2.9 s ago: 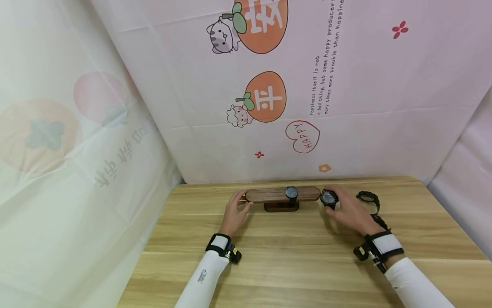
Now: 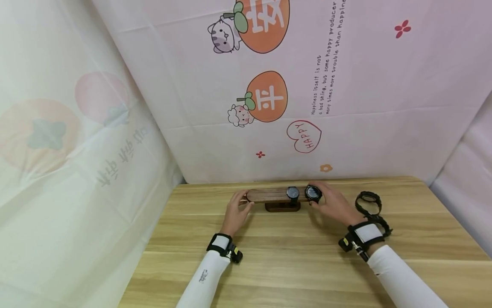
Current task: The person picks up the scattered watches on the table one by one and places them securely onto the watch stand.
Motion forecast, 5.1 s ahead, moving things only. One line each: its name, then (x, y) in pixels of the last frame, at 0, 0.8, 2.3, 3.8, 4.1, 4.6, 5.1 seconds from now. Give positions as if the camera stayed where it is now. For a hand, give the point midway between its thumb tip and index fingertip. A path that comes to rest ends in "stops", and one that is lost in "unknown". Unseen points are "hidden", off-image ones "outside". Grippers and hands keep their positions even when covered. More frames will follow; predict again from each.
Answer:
black round-faced sports watch: (381, 224) (381, 224) (381, 224) (381, 224) (381, 224) (375, 232) (373, 234)
left hand: (256, 196) (257, 196) (255, 197) (271, 223) (275, 229) (277, 233) (278, 234)
right hand: (314, 192) (311, 192) (308, 192) (354, 213) (367, 218) (382, 221) (381, 224)

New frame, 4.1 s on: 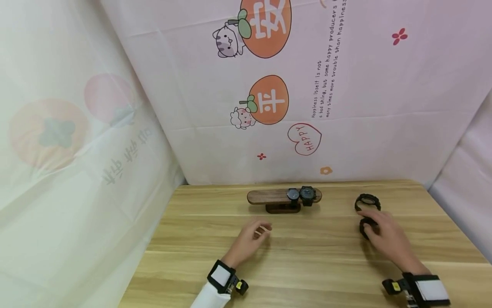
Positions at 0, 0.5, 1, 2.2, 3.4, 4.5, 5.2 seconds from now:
black round-faced sports watch: (368, 228) (373, 228) (371, 231) (350, 232) (326, 229) (308, 232) (304, 232)
left hand: (275, 229) (278, 233) (279, 234) (286, 237) (294, 232) (300, 225) (301, 225)
right hand: (366, 219) (380, 222) (380, 225) (358, 225) (332, 223) (314, 227) (310, 228)

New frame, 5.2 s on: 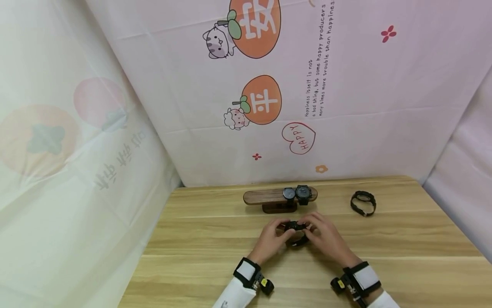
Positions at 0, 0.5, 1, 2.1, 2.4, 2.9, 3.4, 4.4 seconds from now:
right hand: (306, 227) (304, 224) (303, 226) (305, 226) (304, 227) (301, 227) (298, 228) (307, 215)

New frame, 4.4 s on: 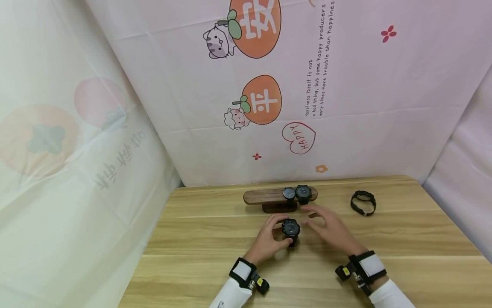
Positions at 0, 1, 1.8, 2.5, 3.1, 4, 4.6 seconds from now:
black round-faced sports watch: (291, 229) (285, 228) (269, 218) (251, 211) (246, 208) (241, 203) (241, 201)
left hand: (296, 228) (290, 226) (275, 217) (256, 210) (251, 208) (246, 202) (246, 201)
right hand: (307, 215) (314, 193) stops

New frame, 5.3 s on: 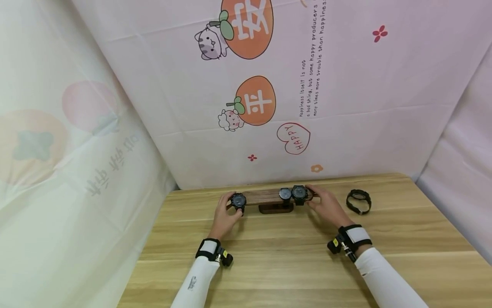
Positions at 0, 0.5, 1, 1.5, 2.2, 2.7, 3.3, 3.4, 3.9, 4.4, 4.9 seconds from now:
black round-faced sports watch: (238, 201) (240, 200) (242, 199) (245, 198) (250, 197) (255, 197) (259, 196) (261, 196) (264, 196) stops
left hand: (243, 200) (245, 199) (246, 198) (249, 197) (254, 197) (258, 197) (264, 196) (265, 196) (268, 195) stops

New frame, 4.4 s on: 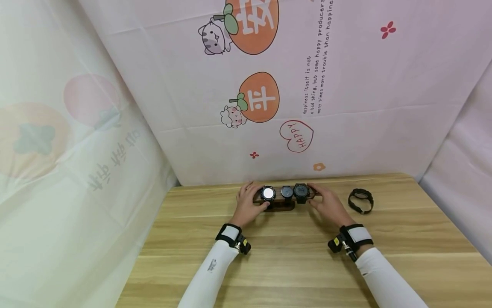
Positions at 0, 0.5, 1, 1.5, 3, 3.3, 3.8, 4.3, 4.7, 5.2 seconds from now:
left hand: (272, 194) (273, 194) (273, 194) (264, 195) (249, 210) (251, 213) (254, 217) stops
right hand: (312, 192) (312, 192) (312, 192) (312, 192) (344, 198) (355, 197) (367, 197) (373, 196) stops

